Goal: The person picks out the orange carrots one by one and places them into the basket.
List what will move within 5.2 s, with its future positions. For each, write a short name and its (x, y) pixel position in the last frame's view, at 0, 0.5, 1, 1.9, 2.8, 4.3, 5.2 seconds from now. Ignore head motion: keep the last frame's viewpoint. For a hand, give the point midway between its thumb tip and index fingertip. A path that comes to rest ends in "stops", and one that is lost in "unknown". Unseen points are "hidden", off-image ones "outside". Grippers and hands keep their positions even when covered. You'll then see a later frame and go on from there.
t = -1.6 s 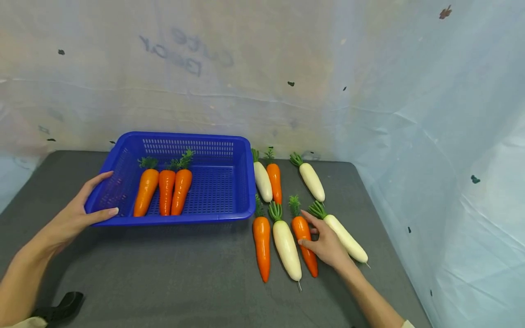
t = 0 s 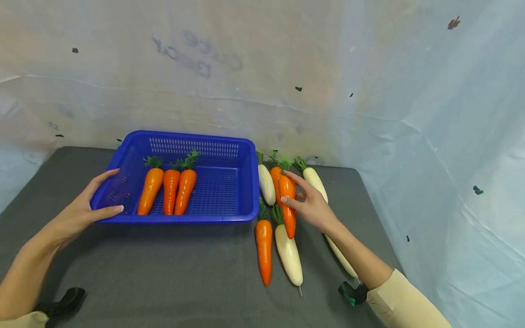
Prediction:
orange carrot: (288, 205) (265, 190) (240, 181) (210, 182) (201, 191) stops
right hand: (280, 186) (257, 171) (230, 163) (200, 168) (191, 182) (228, 151) (271, 163)

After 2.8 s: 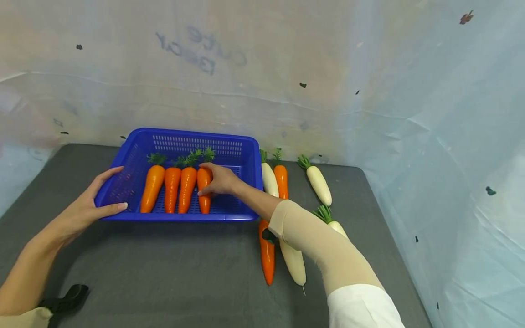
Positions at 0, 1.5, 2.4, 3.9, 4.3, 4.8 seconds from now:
right hand: (194, 180) (231, 149) (275, 161) (276, 174) (279, 172) (284, 168)

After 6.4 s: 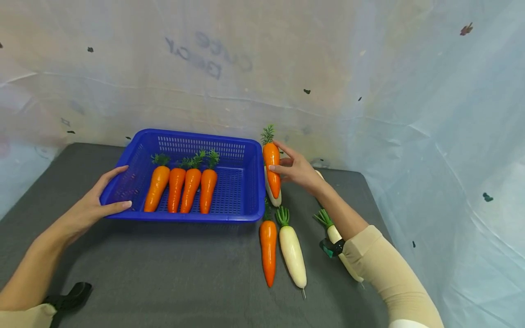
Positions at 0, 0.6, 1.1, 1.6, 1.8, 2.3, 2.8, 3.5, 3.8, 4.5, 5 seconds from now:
orange carrot: (272, 169) (250, 171) (231, 174) (222, 183) (220, 186) (218, 187) (218, 188) (223, 188) stops
right hand: (268, 154) (244, 156) (224, 162) (215, 173) (213, 176) (213, 177) (214, 176) (219, 166) (229, 170) (252, 191) (263, 213)

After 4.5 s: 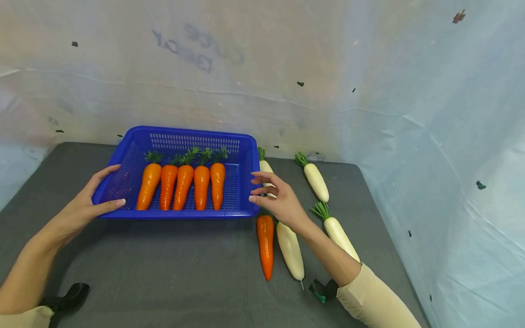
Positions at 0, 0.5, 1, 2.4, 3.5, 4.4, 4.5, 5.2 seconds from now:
orange carrot: (266, 245) (266, 245) (266, 245) (268, 244) (273, 199) (244, 178) (240, 176) (226, 173)
long white radish: (290, 251) (290, 251) (290, 251) (306, 243) (303, 251) stops
right hand: (248, 186) (259, 208) (258, 222) (259, 227) (266, 181) (236, 163) (231, 161) (220, 159)

